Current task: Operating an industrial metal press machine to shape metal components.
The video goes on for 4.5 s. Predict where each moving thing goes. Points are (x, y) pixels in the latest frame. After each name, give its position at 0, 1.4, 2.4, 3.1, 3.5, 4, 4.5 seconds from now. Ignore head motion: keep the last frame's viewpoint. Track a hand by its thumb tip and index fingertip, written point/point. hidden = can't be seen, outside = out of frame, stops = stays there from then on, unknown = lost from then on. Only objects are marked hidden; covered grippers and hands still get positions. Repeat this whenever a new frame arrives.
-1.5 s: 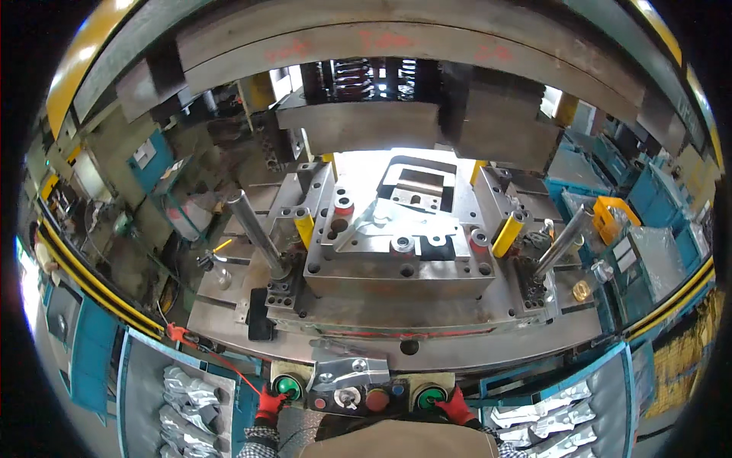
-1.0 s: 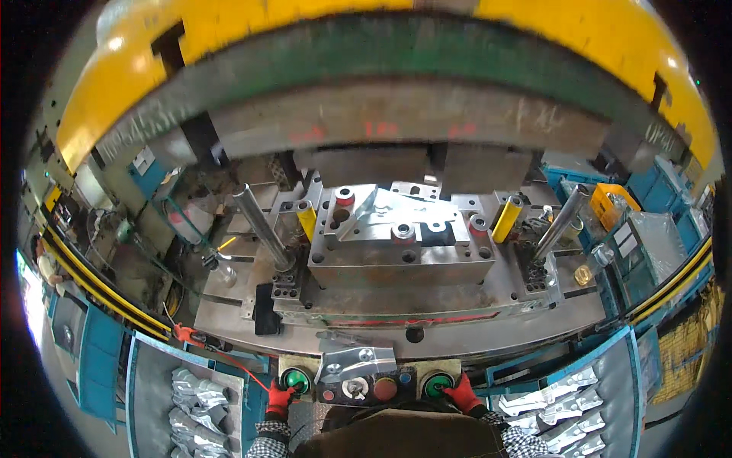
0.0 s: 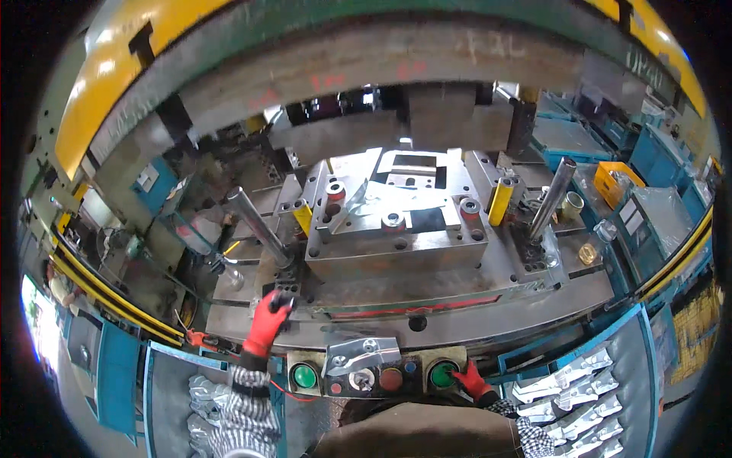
stamped metal bracket: (387, 203) (345, 355) (365, 352) stops
stamped metal bracket: (551, 253) (553, 246) (564, 262) (443, 207) (392, 195) (384, 200) (384, 200)
left hand: (287, 307)/(283, 296) (297, 368)/(291, 347) (336, 365)/(312, 347) (329, 364)/(312, 347) (285, 412)/(269, 404) (287, 388)/(266, 377) (304, 380)/(288, 368)
right hand: (445, 373)/(456, 355) (553, 263)/(552, 263) (575, 281)/(577, 272) (484, 215)/(473, 205) (426, 184)/(421, 184) (422, 224)/(414, 196) (446, 377)/(458, 352)

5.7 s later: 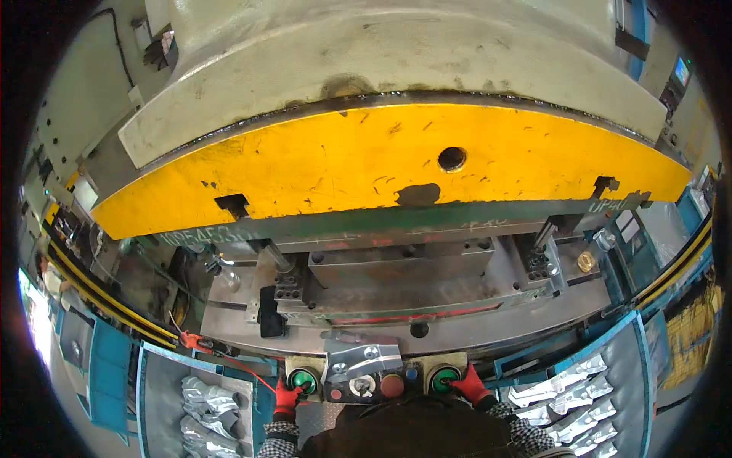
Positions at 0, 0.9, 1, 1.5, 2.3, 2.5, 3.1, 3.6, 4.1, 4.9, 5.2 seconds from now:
stamped metal bracket: hidden (389, 204) (408, 197) (359, 288) (367, 348) (368, 349) (367, 357) stops
stamped metal bracket: (555, 267) (555, 267) (555, 267) (555, 267) (561, 268) (576, 283) (471, 227) (406, 198) stops
left hand: (300, 385)/(285, 368) (371, 197)/(362, 178) (372, 190)/(363, 172) (265, 276)/(265, 242) (336, 370)/(319, 355) (337, 371)/(316, 353) (334, 363)/(317, 347) (281, 410)/(264, 401) (295, 386)/(267, 374) (308, 384)/(292, 372) (309, 385)/(293, 373)
right hand: (445, 381)/(459, 357) (489, 383)/(497, 370) (508, 377)/(514, 368) (558, 281)/(562, 274) (573, 272)/(578, 268) (595, 311)/(594, 302) (517, 237)/(511, 217) (445, 194)/(434, 192) (464, 301)/(459, 292) (447, 379)/(458, 358) (449, 380)/(459, 359)

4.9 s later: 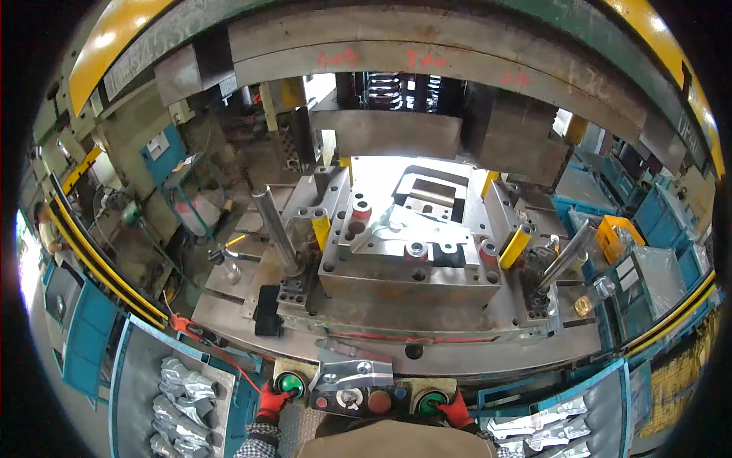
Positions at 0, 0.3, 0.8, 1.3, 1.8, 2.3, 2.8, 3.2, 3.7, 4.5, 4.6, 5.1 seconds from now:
stamped metal bracket: (419, 229) (419, 229) (419, 229) (419, 229) (408, 225) (371, 269) (367, 368) (360, 366) (357, 373) stops
stamped metal bracket: (554, 307) (554, 307) (554, 307) (554, 307) (554, 307) (554, 307) (554, 307) (554, 302) (556, 316) (422, 229) (415, 225) (407, 230)
left hand: (290, 392)/(275, 378) (291, 392)/(276, 378) (289, 390)/(274, 375) (299, 320)/(294, 306) (383, 214)/(376, 196) (300, 259)/(303, 228) (328, 378)/(321, 357) (319, 385)/(304, 373) (321, 372)/(310, 355) (309, 384)/(294, 366) (297, 393)/(281, 377) (273, 406)/(259, 394)
right hand: (429, 404)/(442, 384) (430, 404)/(443, 385) (430, 406)/(445, 384) (433, 402)/(444, 383) (483, 399)/(495, 391) (547, 322)/(562, 311) (547, 312)/(546, 313) (550, 306)/(553, 308) (573, 332)/(576, 329) (472, 227)/(464, 221) (462, 217)/(456, 214) (439, 224)/(435, 214)

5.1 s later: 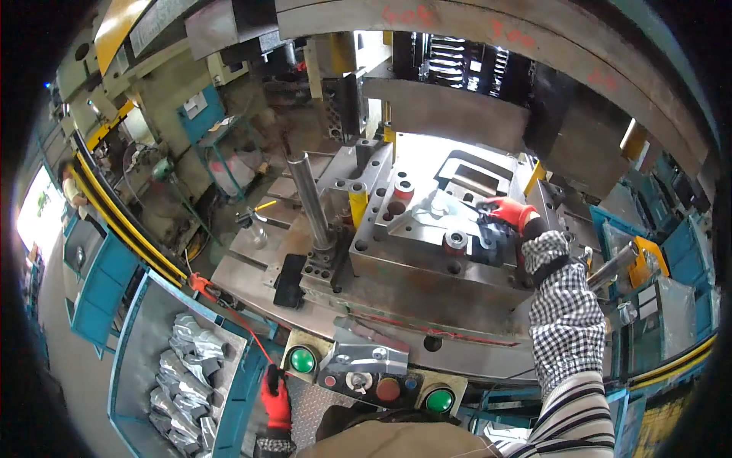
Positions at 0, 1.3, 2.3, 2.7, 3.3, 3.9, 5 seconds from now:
stamped metal bracket: (452, 218) (458, 218) (458, 218) (458, 218) (465, 208) (373, 361) (370, 358)
stamped metal bracket: hidden hidden (579, 325) (579, 325) (579, 325) (576, 316) (575, 378)
left hand: (282, 378)/(270, 364) (305, 364)/(279, 346) (299, 359)/(287, 341) (405, 239)/(400, 217) (425, 180)/(428, 154) (322, 362)/(325, 342) (336, 359)/(326, 338)
right hand: (484, 215)/(481, 204) (446, 393)/(464, 372) (440, 396)/(456, 375) (451, 396)/(465, 381) (536, 392)/(547, 385) (570, 325)/(572, 327) (586, 395)/(588, 383)

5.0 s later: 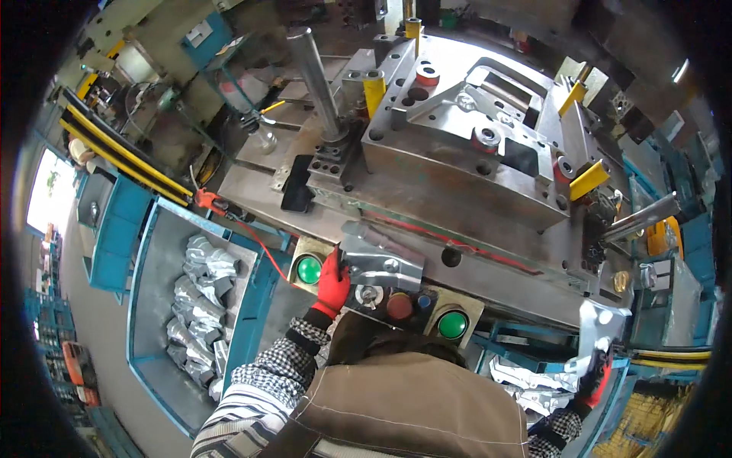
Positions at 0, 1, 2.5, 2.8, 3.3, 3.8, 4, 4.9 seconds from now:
stamped metal bracket: (597, 333) (491, 119) hidden hidden (464, 109) (471, 108) (480, 95) (402, 266)
left hand: (346, 268)/(337, 244) (283, 296)/(268, 282) (310, 268)/(297, 250) (307, 269)/(296, 252) (300, 185)/(297, 179) (452, 88)/(447, 66) (465, 66)/(459, 44) (356, 270)/(353, 247)
right hand: (600, 356)/(604, 343) (523, 124)/(516, 116) (449, 329)/(471, 312) (447, 328)/(470, 309) (453, 326)/(469, 306) (482, 350)/(490, 339) (523, 348)/(532, 340) (595, 270)/(594, 275)

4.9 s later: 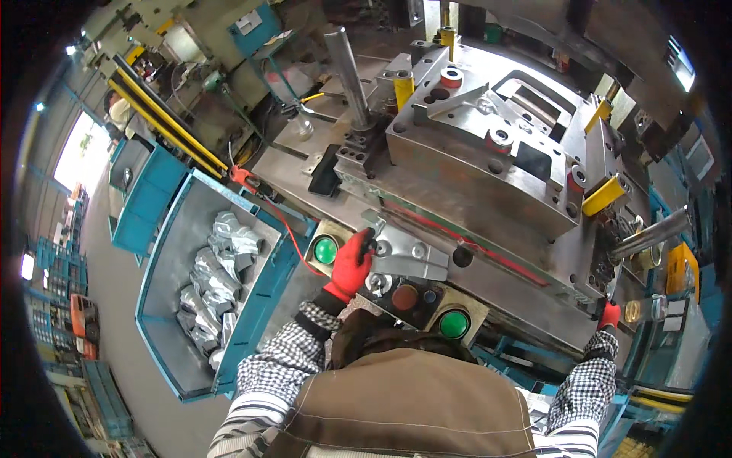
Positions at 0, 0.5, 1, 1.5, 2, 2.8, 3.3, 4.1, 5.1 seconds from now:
stamped metal bracket: (407, 256) (396, 261) (387, 259) stops
stamped metal bracket: (614, 284) (613, 294) (594, 324) (512, 116) (503, 122) (509, 112) (509, 112) (509, 112) (513, 98)
left hand: (363, 254)/(363, 231) (358, 264)/(342, 233) (356, 252)/(350, 229) (322, 269)/(314, 249) (288, 272)/(280, 255) (316, 255)/(308, 232) (317, 257)/(307, 233) (308, 239)/(309, 229) (469, 62)/(480, 37)
right hand: (600, 293)/(599, 298) (608, 316)/(615, 315) (598, 359)/(609, 344) (563, 133)/(557, 128) (530, 126)/(533, 112) (444, 326)/(479, 313) (447, 327)/(481, 314) (442, 323)/(475, 308) (571, 327)/(592, 326)

